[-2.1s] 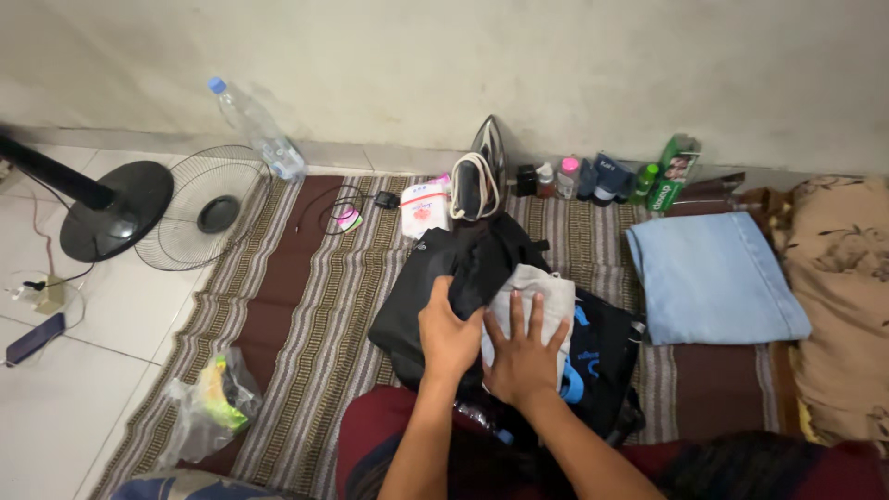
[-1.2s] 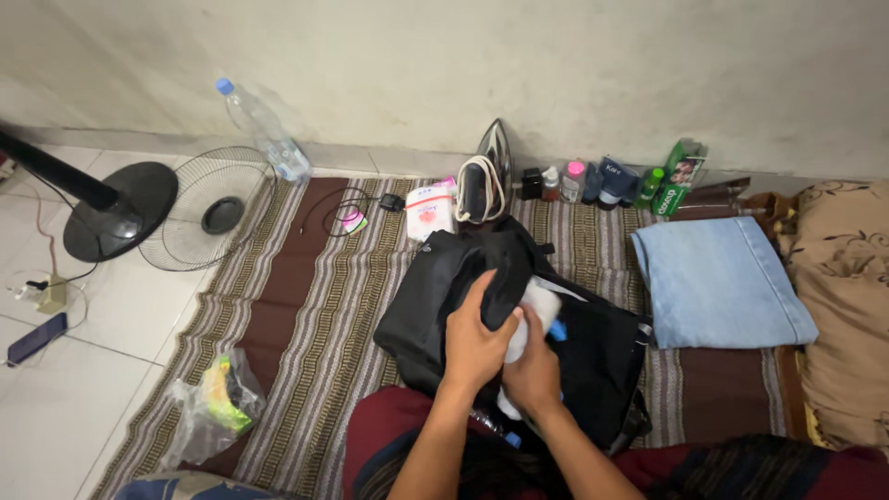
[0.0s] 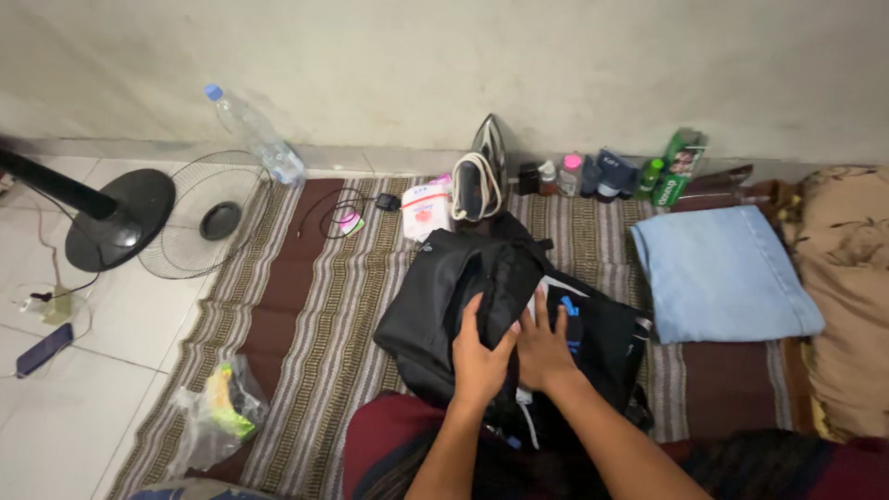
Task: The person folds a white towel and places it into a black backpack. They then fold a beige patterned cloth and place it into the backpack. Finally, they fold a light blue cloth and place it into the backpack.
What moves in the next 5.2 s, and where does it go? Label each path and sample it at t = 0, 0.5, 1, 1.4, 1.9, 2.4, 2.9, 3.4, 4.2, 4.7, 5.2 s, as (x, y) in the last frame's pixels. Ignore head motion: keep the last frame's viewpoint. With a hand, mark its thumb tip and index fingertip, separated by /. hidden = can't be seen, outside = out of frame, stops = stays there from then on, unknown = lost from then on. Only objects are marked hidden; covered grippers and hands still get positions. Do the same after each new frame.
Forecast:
white folded towel: (536, 294) (529, 336) hidden hidden hidden hidden hidden hidden hidden hidden hidden
black backpack: (442, 303) (445, 301) (447, 285) stops
smaller beige patterned cloth: (850, 312) (850, 312) (850, 312) (850, 312) (850, 312) (850, 312) (877, 292) (867, 302) (792, 334) (642, 345) (649, 377)
left hand: (515, 327)/(483, 291) (527, 338)/(494, 298) (574, 351)/(566, 318) (811, 382)/(794, 350) (858, 370)/(828, 345) (778, 380)/(765, 358) (805, 404)/(798, 378) (810, 403)/(799, 378) (755, 330)/(761, 329) (666, 353)/(676, 334) (655, 351)/(670, 346)
right hand: (514, 358)/(509, 311) (520, 364)/(537, 324) (574, 373)/(576, 339) (797, 367)/(811, 335) (885, 364)/outside (850, 365)/(887, 330) (860, 331)/outside (871, 329)/outside outside (683, 351)/(671, 322) (684, 373)/(692, 340)

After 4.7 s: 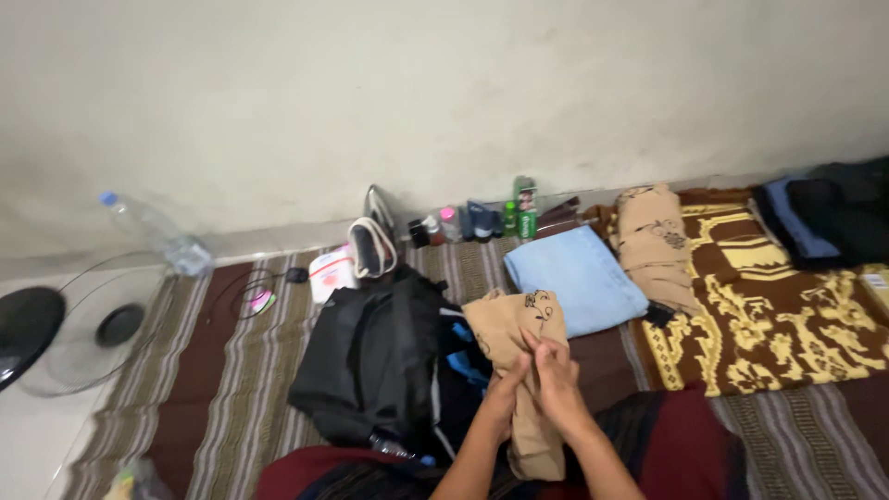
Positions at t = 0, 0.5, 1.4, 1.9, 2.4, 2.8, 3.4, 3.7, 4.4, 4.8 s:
black backpack: (372, 354) (372, 354) (363, 357) (367, 366) (361, 360) (359, 362) (348, 362) stops
smaller beige patterned cloth: (525, 358) (534, 384) (506, 358) (515, 360) (527, 357) (481, 354) (457, 385) (458, 377) (446, 370) (449, 369)
left hand: (524, 354)/(534, 339) (513, 353)/(528, 348) (428, 363)/(419, 344) (434, 390)/(418, 370) (458, 376)/(438, 353) (420, 360)/(418, 351) (420, 364)/(419, 352) (437, 372)/(424, 357) (465, 435)/(443, 395) (453, 434)/(451, 389)
right hand: (535, 350)/(528, 330) (536, 366)/(545, 341) (515, 345)/(539, 330) (527, 344)/(553, 333) (544, 340)/(560, 329) (492, 338)/(515, 325) (455, 368)/(470, 344) (440, 377)/(470, 343) (441, 377)/(467, 333) (464, 353)/(461, 354)

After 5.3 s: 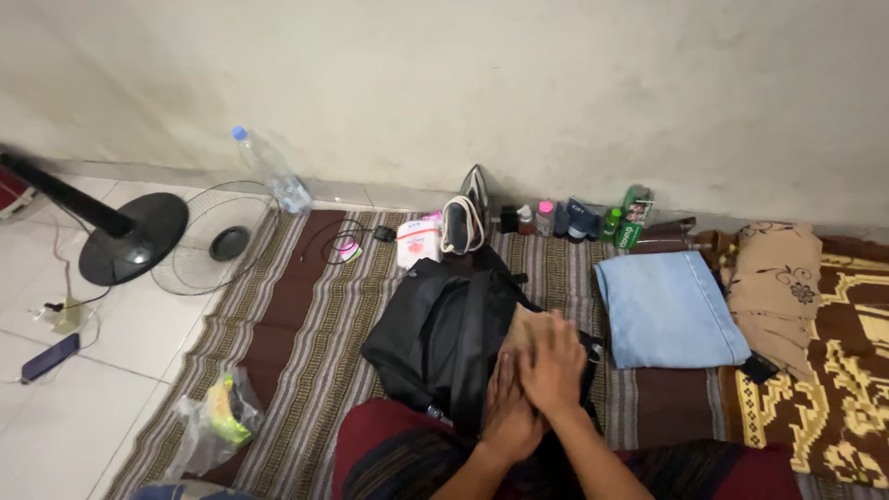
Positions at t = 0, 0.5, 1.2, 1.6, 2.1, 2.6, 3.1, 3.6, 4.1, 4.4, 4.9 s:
smaller beige patterned cloth: (525, 347) (542, 346) (538, 364) (539, 362) (529, 369) (533, 356) (533, 359) (539, 353) (538, 360) (537, 368) (523, 366)
left hand: (555, 411)/(534, 360) (556, 386)/(533, 343) (556, 411)/(534, 370) (557, 399)/(533, 359) (519, 444)/(540, 391) (511, 410)/(528, 372) (506, 424)/(526, 385) (499, 404)/(513, 374) (515, 417)/(513, 376) (519, 413)/(510, 379) (604, 370)/(600, 340)
right hand: (524, 353)/(537, 321) (510, 352)/(523, 322) (509, 368)/(520, 321) (511, 356)/(519, 321) (515, 355)/(524, 322) (515, 419)/(526, 357) (521, 424)/(523, 363) (519, 450)/(525, 396) (529, 458)/(523, 449) (525, 479)/(517, 467) (591, 375)/(598, 352)

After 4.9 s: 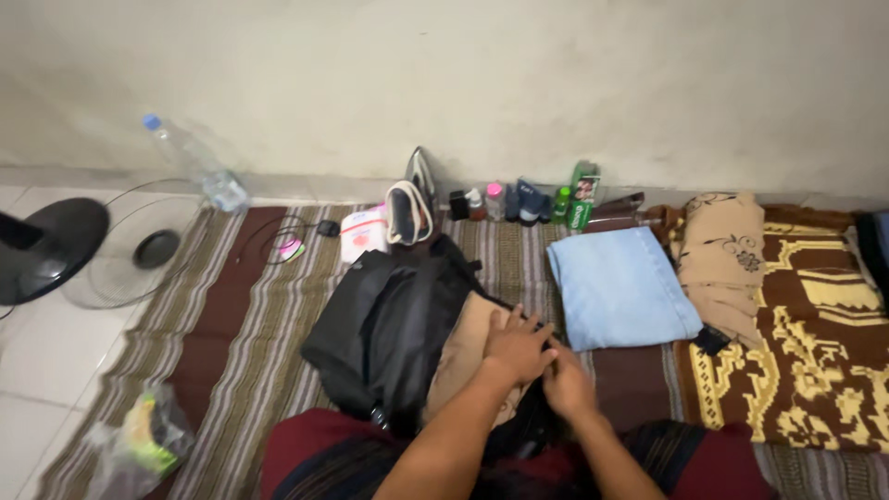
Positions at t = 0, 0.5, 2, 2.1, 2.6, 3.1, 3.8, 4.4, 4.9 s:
smaller beige patterned cloth: (475, 354) (475, 360) (480, 356) (481, 353) (543, 356) (749, 371) (774, 379) stops
larger beige patterned cloth: (722, 264) (722, 264) (722, 264) (722, 264) (722, 264) (722, 264) (731, 247) (746, 248) (662, 280)
left hand: (554, 352)/(551, 323) (550, 360)/(531, 344) (473, 354)/(457, 332) (475, 360)/(459, 333) (500, 362)/(503, 345) (669, 405)/(664, 377) (631, 367)/(624, 340) (627, 369)/(621, 344) (560, 334)/(570, 334)
right hand: (545, 359)/(552, 335) (553, 360)/(556, 342) (476, 375)/(488, 344) (472, 374)/(492, 341) (546, 357)/(575, 326) (755, 371)/(801, 356) (690, 287)/(719, 260) (727, 274)/(751, 250) (661, 319)/(694, 280)

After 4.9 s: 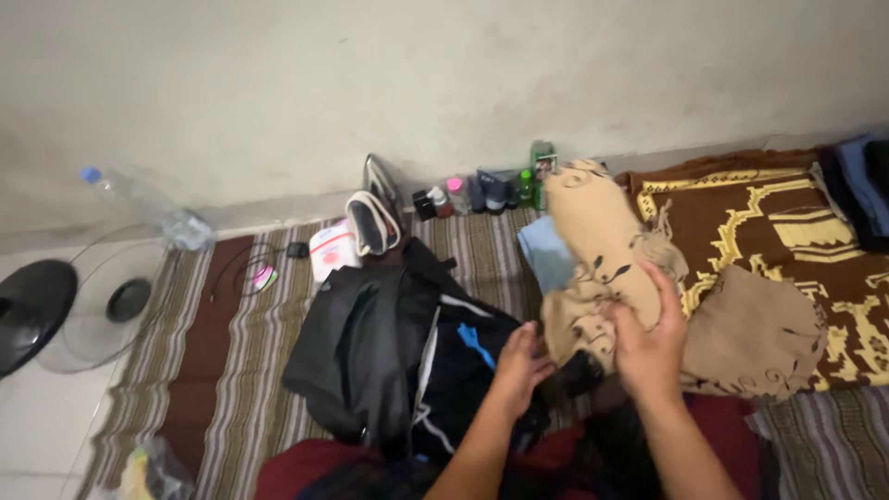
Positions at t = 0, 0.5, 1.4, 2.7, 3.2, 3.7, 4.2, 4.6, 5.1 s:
white folded towel: hidden hidden hidden hidden (395, 358) (397, 342) (379, 347) (417, 334) (674, 272)
black backpack: (372, 344) (365, 351) (354, 355) (321, 360) (316, 341) (319, 329) (310, 330) (320, 327) (349, 332)
larger beige patterned cloth: (608, 264) (548, 351) (522, 362) (480, 360) (460, 365) (464, 380) stops
left hand: (528, 327)/(540, 325) (451, 358)/(498, 336) (483, 373)/(533, 370) (403, 350)/(377, 326) (365, 353)/(349, 330) (350, 343)/(339, 329) (345, 346)/(331, 331) (346, 341)/(333, 329) (363, 347)/(348, 335)
right hand: (611, 304)/(637, 261) (613, 419)/(605, 363) (601, 413)/(568, 392) (476, 362)/(495, 328) (455, 372)/(481, 326) (387, 355)/(427, 326) (378, 362)/(408, 344) (464, 333)/(480, 303) (697, 282)/(693, 255)

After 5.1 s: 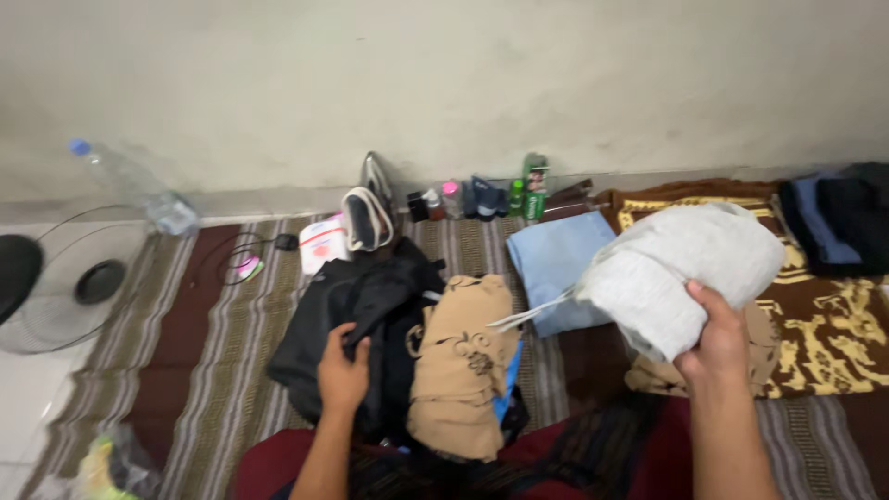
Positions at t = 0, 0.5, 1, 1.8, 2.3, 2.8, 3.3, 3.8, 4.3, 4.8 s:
white folded towel: (678, 274) (736, 244) (708, 262) stops
black backpack: (354, 322) (356, 320) (355, 321) (355, 344) stops
larger beige patterned cloth: (464, 364) (464, 364) (464, 364) (461, 366) (471, 364) (664, 301) (752, 380) (738, 360) stops
black garment with blue trim: (510, 382) (510, 382) (510, 382) (510, 382) (510, 382) (510, 382) (510, 382) (510, 382) (441, 377) (441, 367)
left hand: (366, 338)/(350, 326) (378, 343)/(359, 332) (383, 341)/(361, 329) (527, 357)/(522, 325) (497, 375)/(483, 314) (674, 314)/(655, 252) (740, 415)/(755, 387) (480, 338)/(478, 324) (410, 367)/(379, 345) (431, 359)/(427, 335)
right hand: (693, 287)/(688, 264) (746, 246)/(737, 235) (696, 300)/(707, 295) (598, 321)/(596, 320) (586, 315)/(593, 309) (623, 327)/(606, 317) (613, 346)/(610, 348) (565, 340)/(576, 318) (429, 395)/(472, 360) (438, 390)/(478, 346)

